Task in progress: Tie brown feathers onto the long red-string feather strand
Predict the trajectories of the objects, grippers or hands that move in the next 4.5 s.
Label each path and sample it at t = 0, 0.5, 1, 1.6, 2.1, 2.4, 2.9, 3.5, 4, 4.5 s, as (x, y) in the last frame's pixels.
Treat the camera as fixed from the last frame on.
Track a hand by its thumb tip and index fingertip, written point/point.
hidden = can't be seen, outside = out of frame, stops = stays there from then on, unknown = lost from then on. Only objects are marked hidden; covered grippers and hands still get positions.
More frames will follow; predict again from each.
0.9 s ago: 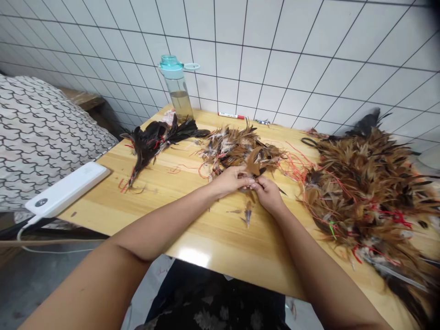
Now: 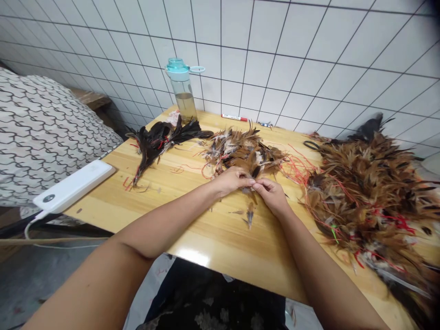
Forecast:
small bunch of brown feathers: (254, 172) (255, 171) (262, 169) (264, 167) (267, 165) (269, 167) (260, 170) (255, 174) (264, 167) (263, 171)
short piece of red string: (179, 170) (179, 170) (179, 170) (180, 166) (189, 158) (239, 168) hidden hidden hidden hidden
left hand: (259, 184)/(252, 184) (259, 187)/(257, 183) (235, 157)/(238, 150) (175, 160)/(179, 163) (188, 157)/(186, 160) (237, 167)/(235, 169) (251, 177)/(248, 178) (244, 174)/(245, 175) (249, 174)/(243, 178) (253, 180)/(250, 183)
right hand: (253, 184)/(252, 188) (253, 189)/(252, 192) (254, 184)/(256, 190) (257, 181)/(257, 189) (260, 181)/(260, 189) (259, 183)/(260, 191) (254, 184)/(256, 192) (255, 191)/(253, 195) (262, 182)/(262, 187) (257, 186)/(259, 192)

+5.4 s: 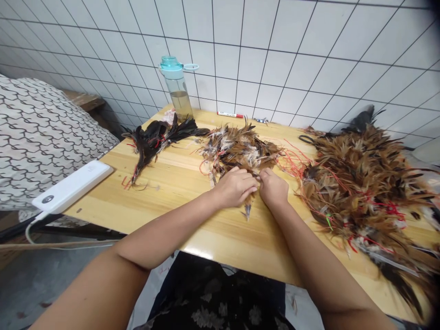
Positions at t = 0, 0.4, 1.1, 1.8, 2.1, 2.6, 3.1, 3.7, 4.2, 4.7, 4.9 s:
small bunch of brown feathers: (250, 171) (229, 193) (245, 171) (245, 174) (245, 170) (237, 186) (261, 161) (256, 162) (242, 168) (244, 166) (259, 159)
left hand: (256, 188)/(253, 190) (243, 172)/(242, 177) (255, 189)/(252, 193) (245, 177)/(243, 181) (252, 185)/(250, 190) (247, 175)/(242, 179) (251, 179)/(249, 184) (254, 179)/(251, 185) (256, 187)/(256, 193) (242, 175)/(241, 177) (248, 177)/(246, 181)
right hand: (259, 177)/(257, 180) (243, 189)/(239, 192) (256, 177)/(256, 180) (253, 178)/(251, 187) (258, 177)/(254, 181) (245, 188)/(242, 191) (255, 172)/(256, 182) (254, 174)/(257, 180) (250, 178)/(252, 185) (247, 179)/(249, 191) (256, 173)/(257, 182)

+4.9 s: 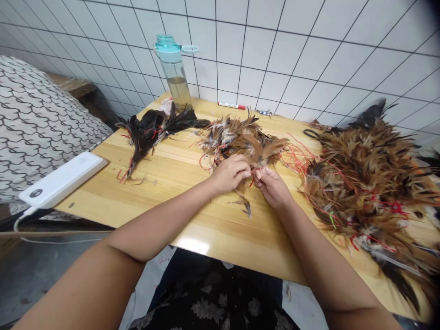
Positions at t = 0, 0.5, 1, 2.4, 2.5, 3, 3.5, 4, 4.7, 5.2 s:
small bunch of brown feathers: (264, 154) (262, 157) (259, 161) stops
left hand: (251, 173)/(249, 177) (255, 172)/(251, 177) (255, 170)/(254, 173) (251, 181)/(257, 175) (251, 181)/(257, 175) (253, 181)/(255, 176) (252, 183)/(258, 176) (252, 182)/(259, 176) (257, 180)/(254, 179) (252, 171)/(252, 166)
right hand: (260, 169)/(260, 179) (257, 172)/(257, 177) (255, 177)/(252, 181) (254, 178)/(252, 182) (254, 179)/(252, 183) (253, 179)/(249, 179) (255, 177)/(254, 182) (253, 178)/(252, 178) stops

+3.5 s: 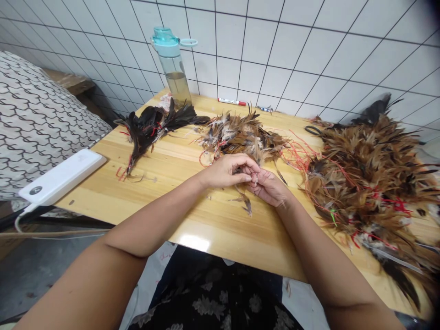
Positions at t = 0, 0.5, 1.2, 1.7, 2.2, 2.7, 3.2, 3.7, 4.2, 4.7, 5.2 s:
small bunch of brown feathers: (257, 158) (257, 158) (257, 157) (257, 157) (252, 165) (243, 174) (243, 179) (242, 180) (241, 178) stops
left hand: (252, 180)/(259, 173) (252, 179)/(259, 173) (257, 177)/(255, 176) (252, 168)/(252, 163) (255, 172)/(255, 171) (248, 168)/(248, 166) (247, 173)/(250, 172) (247, 168)/(250, 170) (247, 168)/(249, 172) (249, 171)/(249, 172) (240, 168)/(241, 171)
right hand: (255, 175)/(254, 179) (253, 175)/(252, 176) (256, 175)/(252, 177) (252, 175)/(251, 178) (252, 176)/(250, 176) (248, 170)/(250, 169) (252, 171)/(248, 172) (249, 173)/(246, 175) (248, 173)/(247, 169) (249, 173)/(250, 175) (257, 170)/(255, 172)

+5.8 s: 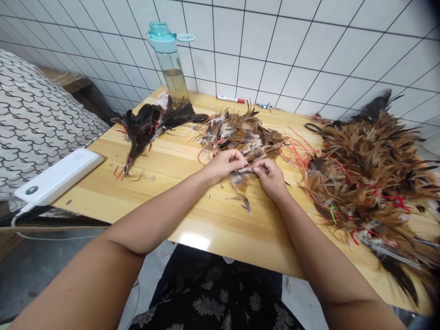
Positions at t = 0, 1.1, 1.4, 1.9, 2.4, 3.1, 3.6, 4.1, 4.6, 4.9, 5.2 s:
small bunch of brown feathers: (242, 174) (243, 178) (244, 177) (242, 175) (242, 175) (241, 177) (244, 177) (253, 153) (253, 152) (265, 149) (308, 142)
left hand: (248, 164)/(243, 164) (255, 167)/(246, 168) (252, 169)/(247, 169) (246, 165)/(243, 165) (249, 169)/(244, 165) (246, 165)/(245, 157) (253, 177)/(252, 167) (252, 168)/(244, 167) (253, 169)/(249, 164) (245, 162)/(246, 159) (243, 162)/(246, 161)
right hand: (254, 168)/(254, 169) (256, 168)/(251, 170) (259, 167)/(257, 171) (259, 169)/(257, 173) (262, 171)/(258, 172) (251, 170)/(248, 171) (248, 170)/(249, 173) (246, 174)/(246, 177) (250, 169)/(249, 169) (258, 163)/(256, 164) (299, 168)/(294, 167)

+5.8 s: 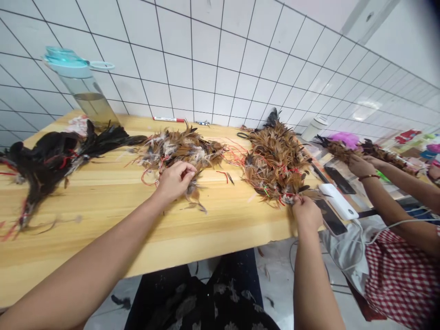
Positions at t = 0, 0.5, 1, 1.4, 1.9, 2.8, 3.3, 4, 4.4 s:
small bunch of brown feathers: (302, 192) (294, 185) (287, 182) hidden hidden hidden hidden hidden hidden
small tuft of gray-brown feathers: hidden hidden hidden hidden (190, 185) (180, 178) (184, 182) stops
left hand: (193, 173)/(195, 172) (192, 173)/(195, 173) (187, 169)/(190, 170) (185, 166)/(188, 165) (177, 179)/(181, 181) (178, 171)/(177, 173) (175, 177)/(182, 177) (174, 178)/(177, 181) (177, 176)/(181, 173)
right hand: (296, 198)/(296, 201) (288, 191)/(297, 194) (280, 186)/(284, 187) (257, 174)/(260, 174) (206, 166)/(208, 169) (186, 178)/(185, 176) (190, 169)/(192, 174) stops

